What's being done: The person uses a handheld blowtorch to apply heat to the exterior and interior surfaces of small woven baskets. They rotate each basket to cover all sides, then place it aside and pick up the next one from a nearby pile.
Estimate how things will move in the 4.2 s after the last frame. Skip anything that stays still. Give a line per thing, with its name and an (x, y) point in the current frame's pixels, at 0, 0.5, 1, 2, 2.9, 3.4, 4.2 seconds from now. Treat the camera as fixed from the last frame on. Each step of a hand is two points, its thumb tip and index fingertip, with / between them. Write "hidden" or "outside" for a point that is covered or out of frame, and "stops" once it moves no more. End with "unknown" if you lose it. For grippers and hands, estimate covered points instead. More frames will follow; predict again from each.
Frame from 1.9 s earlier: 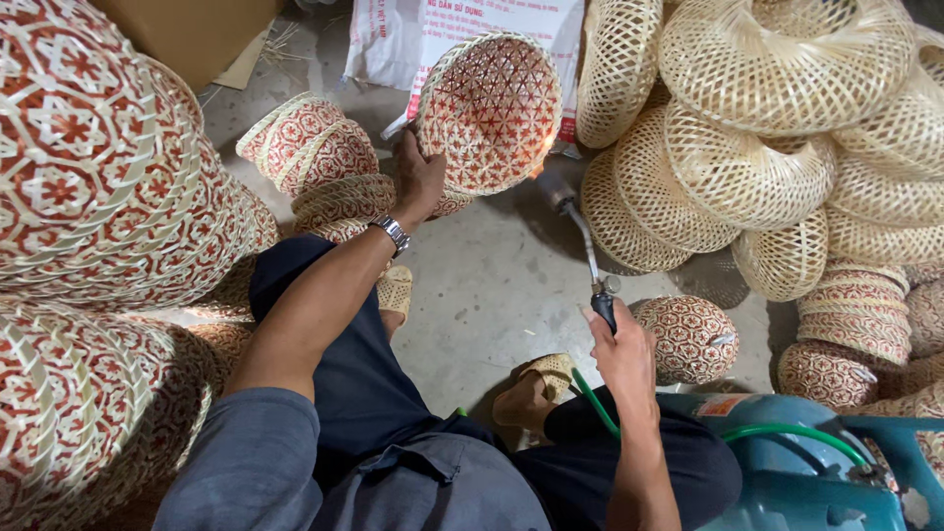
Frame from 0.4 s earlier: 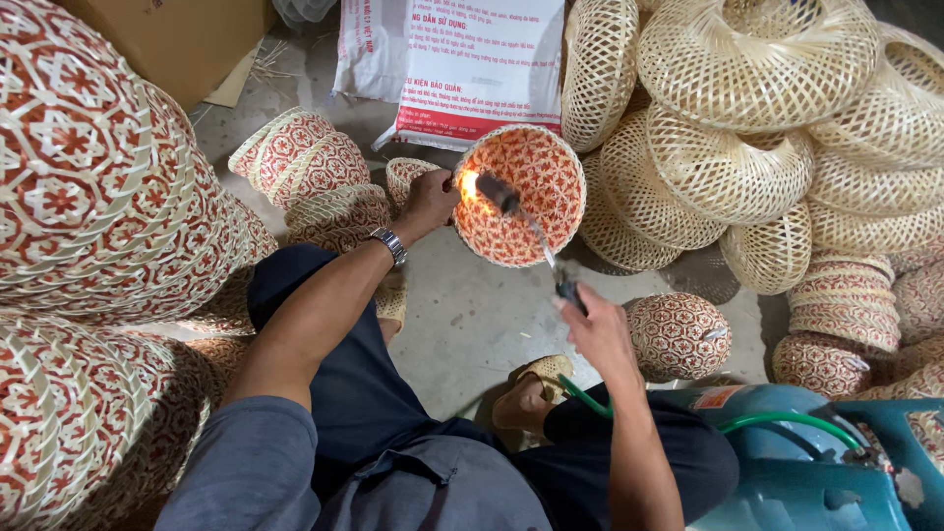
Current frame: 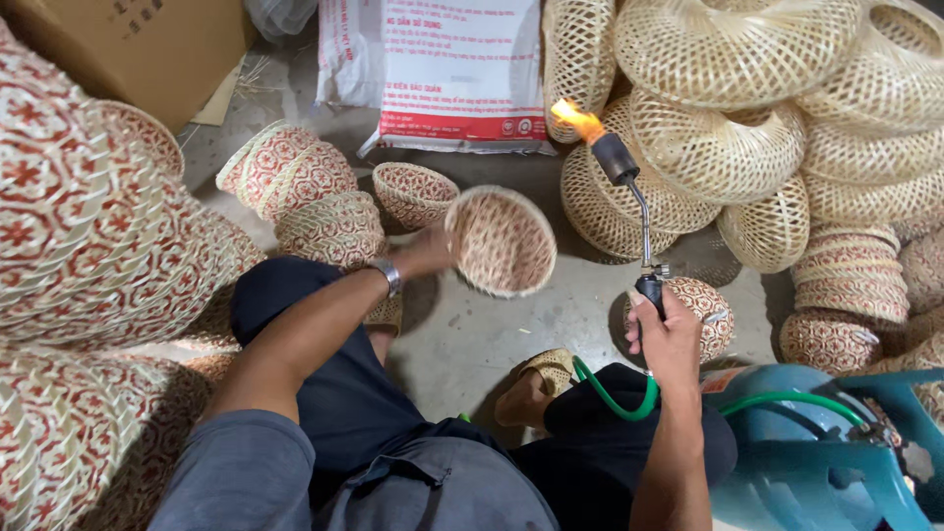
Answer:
gas blowtorch with green hose: (645, 218) (676, 215) (695, 218) (703, 230) (613, 184) (590, 224) (610, 219)
small red-patterned woven basket: (500, 242) (510, 303) (692, 306) (717, 321) stops
small red-patterned woven basket: (415, 193) (415, 193) (415, 193) (415, 193) (425, 204) (480, 145) (493, 175)
left hand: (463, 269)/(469, 244) (505, 314)/(504, 300) (628, 270)/(632, 279) (604, 342)/(621, 317) (431, 244)/(428, 249) (457, 208)/(458, 207) (447, 238)/(439, 236)
right hand: (635, 297)/(631, 300) (660, 294)/(655, 296) (677, 306)/(685, 294) (692, 316)/(694, 308) (607, 276)/(610, 276) (602, 292)/(601, 295) (607, 295)/(614, 297)

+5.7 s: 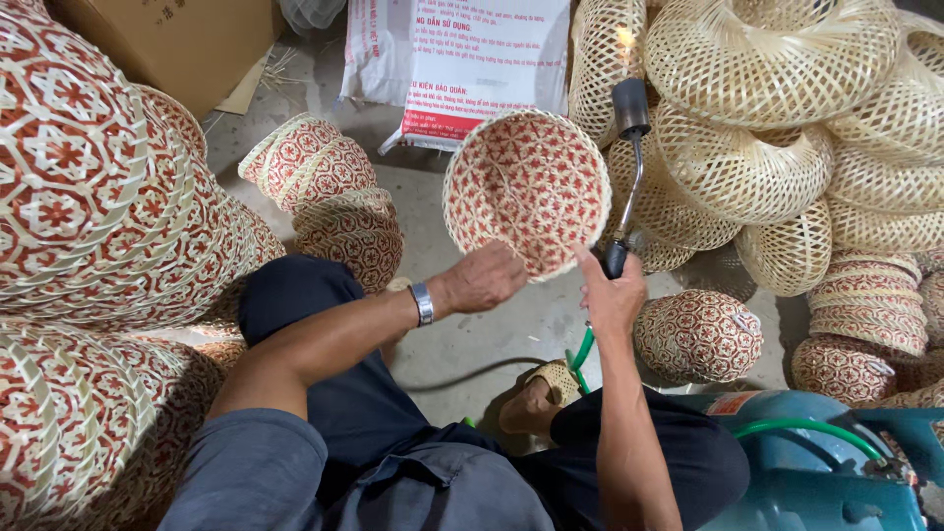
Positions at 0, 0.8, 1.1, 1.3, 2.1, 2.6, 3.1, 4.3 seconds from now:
gas blowtorch with green hose: (637, 177) (615, 191) (547, 238) (541, 230) (568, 213) (596, 228) (590, 236) (551, 253)
small red-patterned woven basket: (527, 195) (517, 267) (519, 205) (522, 204) (493, 200) (482, 190) (476, 163) (421, 129)
left hand: (511, 283)/(507, 279) (483, 224)/(481, 225) (476, 206)/(472, 208) (473, 206)/(474, 203) (462, 209)/(453, 197) (453, 203)/(442, 187) (447, 192)/(433, 173) (424, 170)/(414, 169)
right hand: (582, 250)/(597, 263) (608, 261)/(613, 266) (575, 304)/(583, 296) (559, 299)/(571, 293) (569, 280)/(583, 275) (601, 297)/(614, 293) (598, 301)/(611, 296) (570, 320)/(574, 315)

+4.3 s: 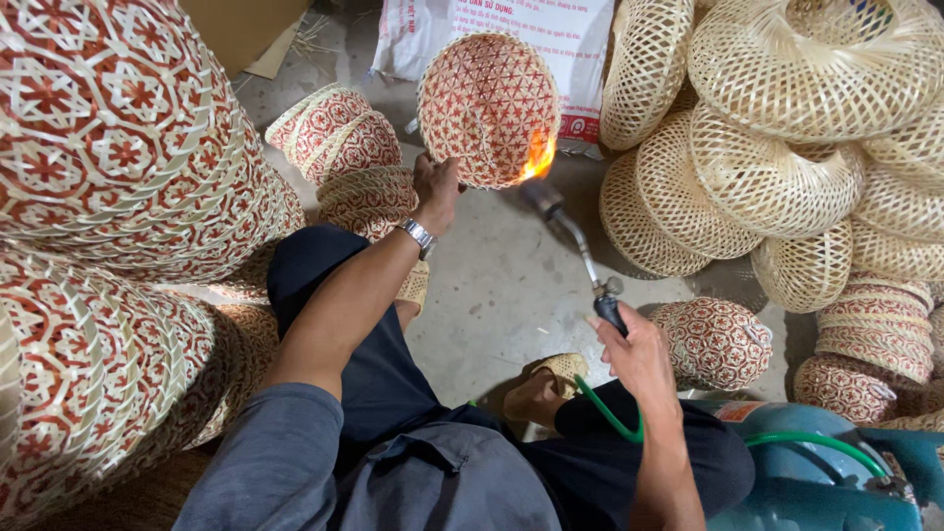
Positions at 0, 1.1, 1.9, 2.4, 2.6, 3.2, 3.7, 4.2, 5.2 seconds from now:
gas blowtorch with green hose: (581, 251) (598, 251) (579, 239) (628, 242) (633, 245) (614, 250) (608, 253) (599, 249) (642, 238)
small red-patterned woven basket: (488, 111) (477, 99) (450, 124) (485, 103) (490, 123) (481, 128) (478, 176) (493, 186) (481, 143)
left hand: (456, 155)/(445, 153) (446, 139)/(425, 127) (450, 181)/(453, 178) (426, 133)/(432, 119) (419, 106)/(428, 92) (488, 95)/(509, 78) (492, 146)/(496, 113) (475, 164)/(488, 163) (420, 91)/(432, 85)
right hand: (593, 319)/(597, 314) (616, 329)/(611, 331) (577, 319)/(574, 316) (632, 320)/(626, 330) (644, 327)/(636, 335) (625, 330)/(620, 341) (620, 327)/(617, 342) (612, 320)/(607, 328) (656, 319)/(647, 327)

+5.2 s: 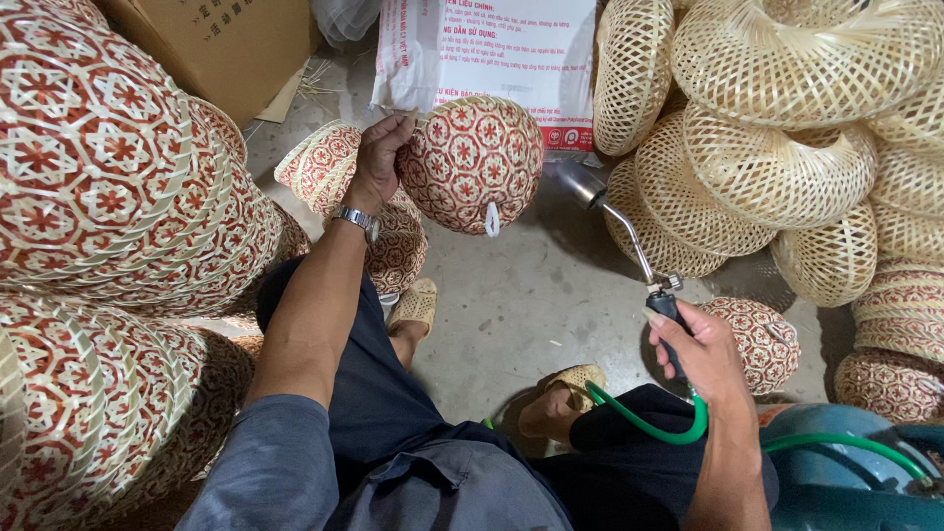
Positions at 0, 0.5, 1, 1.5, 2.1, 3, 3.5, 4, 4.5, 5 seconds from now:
gas blowtorch with green hose: (633, 239) (621, 241) (607, 245) (598, 255) (652, 224) (728, 245) (739, 248) (738, 248) (736, 252) (795, 233)
small red-patterned woven basket: (470, 164) (472, 145) (475, 133) (476, 149) (587, 269) (703, 341) (691, 341) (698, 337) (700, 341) (734, 333)
left hand: (407, 122)/(419, 115) (392, 123)/(412, 111) (402, 135)/(425, 122) (418, 153)/(429, 143) (547, 241)/(555, 241) (699, 357)/(690, 312) (708, 364)/(732, 366) (731, 317)/(761, 315) (705, 356)/(741, 333) (550, 332)/(542, 314)
right hand: (655, 319)/(648, 327) (641, 322)/(637, 331) (623, 328)/(619, 336) (610, 329)/(606, 331) (647, 321)/(644, 318) (698, 329)/(696, 332) (709, 325)/(706, 323) (720, 330)/(718, 324) (707, 340)/(704, 339) (721, 320)/(712, 322)

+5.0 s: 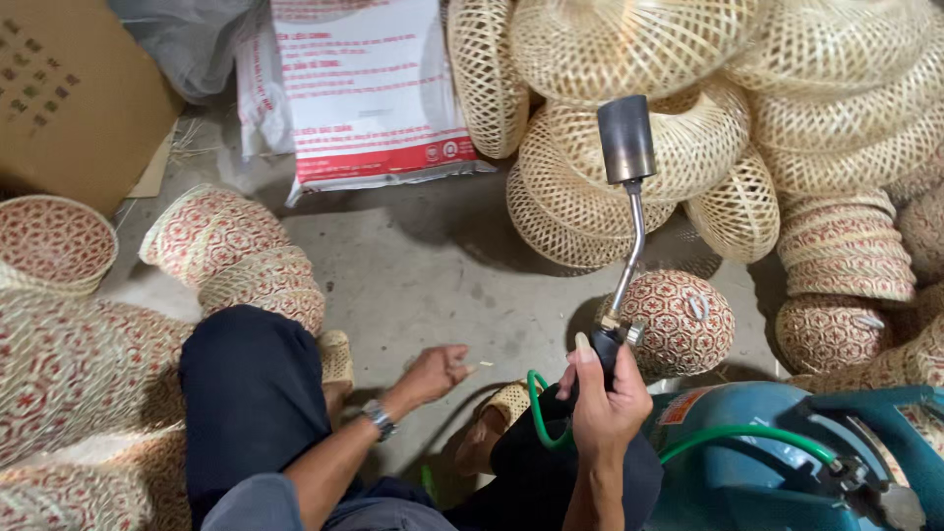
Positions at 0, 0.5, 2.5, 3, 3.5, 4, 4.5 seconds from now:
gas blowtorch with green hose: (637, 233) (546, 195) (561, 193) (569, 201) (577, 208) (531, 196) (555, 219)
stack of nested red-patterned baskets: (229, 243) (229, 243) (236, 227) (251, 234) (267, 230) (415, 249) (482, 275)
red-patterned woven bowl basket: hidden hidden (202, 216) (212, 217) (225, 220) (362, 264) (430, 278)
left hand: (469, 369)/(463, 348) (229, 307)/(226, 304) (274, 212)/(219, 208) (248, 215)/(190, 204) (261, 214)/(232, 220) (397, 244)/(385, 246) (451, 310)/(451, 304)
right hand: (584, 347)/(577, 349) (522, 309)/(520, 316) (561, 301)/(566, 309) unknown

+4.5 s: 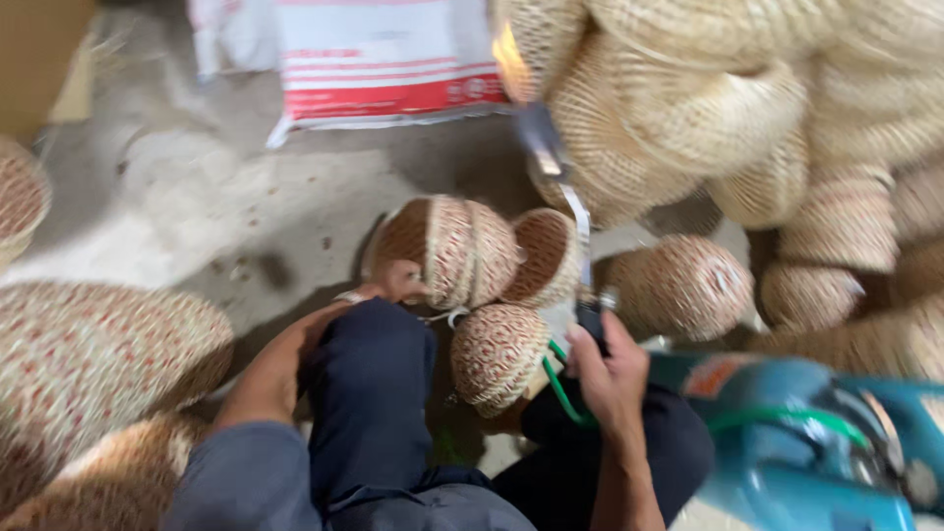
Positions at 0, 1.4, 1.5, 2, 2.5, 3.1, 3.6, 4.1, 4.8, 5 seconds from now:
gas blowtorch with green hose: (580, 221) (554, 295) (564, 288) (576, 288) (543, 298) (506, 305) (563, 282) (543, 270) (520, 299) (522, 275)
stack of nested red-patterned baskets: (465, 252) (435, 275) stops
red-patterned woven bowl basket: (406, 251) (347, 133) (349, 153) (346, 184) (339, 153) (344, 125) (357, 184) (369, 201) (350, 165) (346, 158)
left hand: (427, 287)/(426, 278) (220, 93)/(253, 128) (217, 101)/(249, 145) (209, 134)/(250, 125) (223, 129)/(272, 102) (218, 133)/(264, 112) (236, 134)/(262, 182) (317, 157)/(311, 190) (274, 150)/(299, 132) (275, 149)/(284, 141)
right hand: (577, 329)/(577, 326) (600, 402)/(596, 411) (602, 400)/(599, 403) (618, 400)/(610, 388) (584, 409)/(578, 397) (544, 404)/(540, 387) (588, 376)/(582, 380) (575, 375)/(570, 369) (556, 391)/(548, 373) (559, 380)/(557, 384)

